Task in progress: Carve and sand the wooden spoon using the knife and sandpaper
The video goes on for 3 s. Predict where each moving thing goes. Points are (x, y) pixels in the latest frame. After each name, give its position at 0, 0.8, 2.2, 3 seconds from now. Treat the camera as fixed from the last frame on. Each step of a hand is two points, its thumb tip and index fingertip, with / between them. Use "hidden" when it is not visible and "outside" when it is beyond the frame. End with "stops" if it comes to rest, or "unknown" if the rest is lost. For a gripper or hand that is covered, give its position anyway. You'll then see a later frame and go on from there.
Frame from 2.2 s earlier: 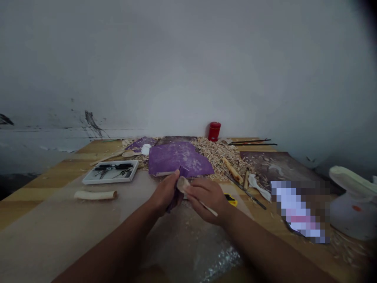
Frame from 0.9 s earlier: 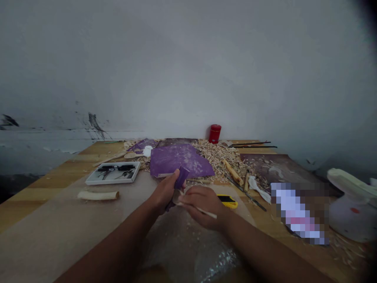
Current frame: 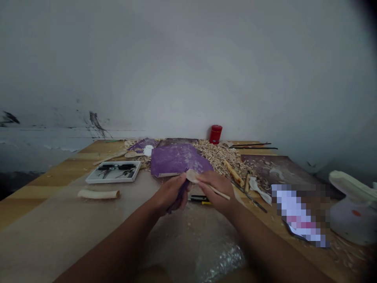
small carved wooden spoon: (204, 184) (203, 187) (200, 190) (194, 208)
folded purple sandpaper block: (180, 195) (178, 196) (177, 197) (180, 183)
right hand: (198, 192)/(192, 186) (197, 192)/(191, 186) (195, 196)/(188, 191) (189, 208)/(181, 202)

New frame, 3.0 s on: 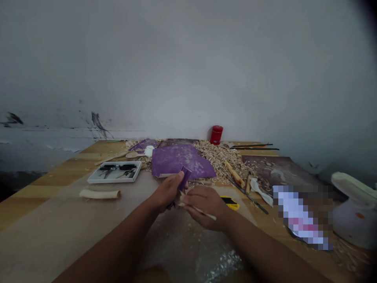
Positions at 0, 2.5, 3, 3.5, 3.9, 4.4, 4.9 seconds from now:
small carved wooden spoon: (196, 208) (195, 200) (194, 197) (190, 189) (188, 185) (188, 186) (179, 188)
folded purple sandpaper block: (181, 183) (179, 182) (180, 178) (175, 179) (178, 187) (179, 188) (174, 175)
left hand: (183, 173)/(188, 187) (188, 177)/(183, 184) (187, 177)/(183, 184) (182, 172)/(181, 181) (179, 170)/(189, 192) (180, 170)/(188, 185) (172, 165)/(180, 173)

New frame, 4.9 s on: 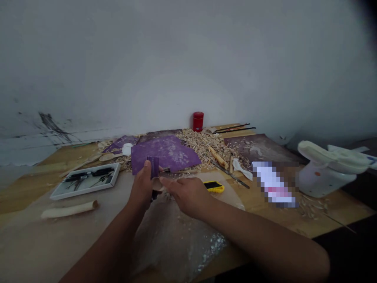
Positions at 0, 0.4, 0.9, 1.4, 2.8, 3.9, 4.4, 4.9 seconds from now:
small carved wooden spoon: (160, 186) (152, 185) (148, 189) (145, 180) (159, 176) (191, 220) (186, 216) (176, 235)
folded purple sandpaper block: (153, 173) (141, 172) (135, 173) (135, 170) (149, 176) (176, 227) (173, 233) (176, 226)
left hand: (149, 163)/(161, 170) (139, 161)/(148, 166) (113, 160)/(140, 162) (119, 162)/(145, 163) (141, 158)/(158, 168) (166, 280)/(175, 247) outside/(176, 248) outside/(176, 248)
right hand: (171, 194)/(161, 181) (165, 196)/(152, 185) (155, 195)/(144, 184) (154, 186)/(144, 176) (170, 183)/(160, 174) (205, 231)/(193, 218) (196, 232)/(187, 216) (190, 246)/(182, 228)

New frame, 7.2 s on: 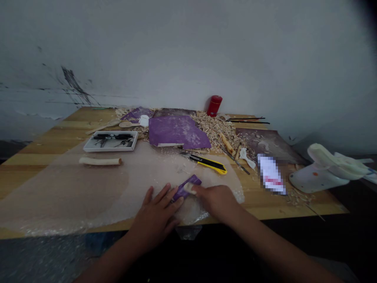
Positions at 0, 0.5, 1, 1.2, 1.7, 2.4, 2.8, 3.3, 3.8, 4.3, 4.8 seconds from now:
small carved wooden spoon: (191, 189) (196, 183) (184, 196) (197, 180) (193, 186) (203, 172) (203, 170) (198, 180) (192, 175) (190, 194) (190, 178)
left hand: (174, 219)/(183, 202) (173, 224)/(181, 203) (172, 221)/(181, 204) (171, 212)/(178, 197) (178, 188)/(180, 188) (165, 187)/(161, 176) (168, 193)/(168, 189) (188, 187)/(187, 174) (179, 183)/(178, 171) (180, 192)/(182, 182) (176, 184)/(180, 185)
right hand: (200, 197)/(194, 189) (204, 196)/(196, 183) (195, 205)/(187, 194) (205, 185)/(195, 176) (207, 188)/(202, 187) (224, 173)/(221, 177) (224, 174)/(219, 175) (223, 175)/(215, 175) (228, 176)/(222, 168) (201, 201)/(190, 195) (221, 177)/(219, 163)

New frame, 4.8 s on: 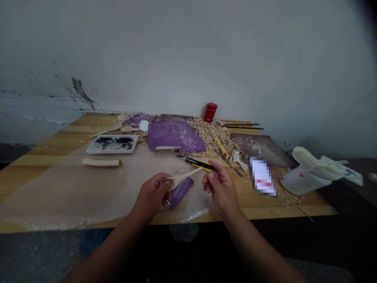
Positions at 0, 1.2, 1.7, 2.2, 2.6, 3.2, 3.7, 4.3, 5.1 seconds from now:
small carved wooden spoon: (184, 177) (180, 173) (176, 150) (179, 147) (178, 153) stops
yellow and black utility knife: (200, 164) (198, 164) (206, 147) (191, 157) (187, 166) (187, 166) (189, 162) (187, 168) (187, 168)
left hand: (171, 181)/(174, 184) (181, 184)/(186, 184) (179, 169)/(183, 155) (184, 161)/(182, 158) (185, 166)/(186, 160) (186, 167)/(187, 160) stops
right hand: (211, 176)/(210, 163) (202, 169)/(198, 161) (207, 155)/(204, 150) (192, 160)/(187, 156) (185, 162)/(187, 164) (187, 160)/(190, 163) (191, 160)/(190, 159) (185, 164)/(187, 166) (185, 164)/(187, 167)

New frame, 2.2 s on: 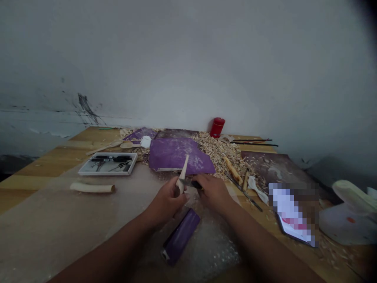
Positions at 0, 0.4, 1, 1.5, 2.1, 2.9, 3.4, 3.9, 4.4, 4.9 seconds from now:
small carved wooden spoon: (183, 175) (182, 182) (182, 184) (183, 184) (183, 185) (183, 186) (184, 186) (180, 182) (175, 177) (175, 177)
yellow and black utility knife: (197, 185) (193, 196) (192, 197) (195, 192) (192, 201) (192, 201) (191, 199) (191, 196) (191, 199) (191, 200)
left hand: (189, 194)/(186, 189) (190, 200)/(191, 191) (192, 203)/(192, 191) (191, 205)/(192, 195) (190, 204)/(192, 194) (192, 205)/(193, 195) (194, 203)/(193, 193) unknown
right hand: (199, 188)/(193, 183) (190, 191)/(193, 193) (192, 190)/(196, 192) (197, 188)/(197, 187) (189, 195)/(192, 197) (190, 196)/(192, 198) (192, 193)/(194, 194) (193, 193)/(194, 192) (276, 181)/(270, 174) (302, 199)/(295, 190)

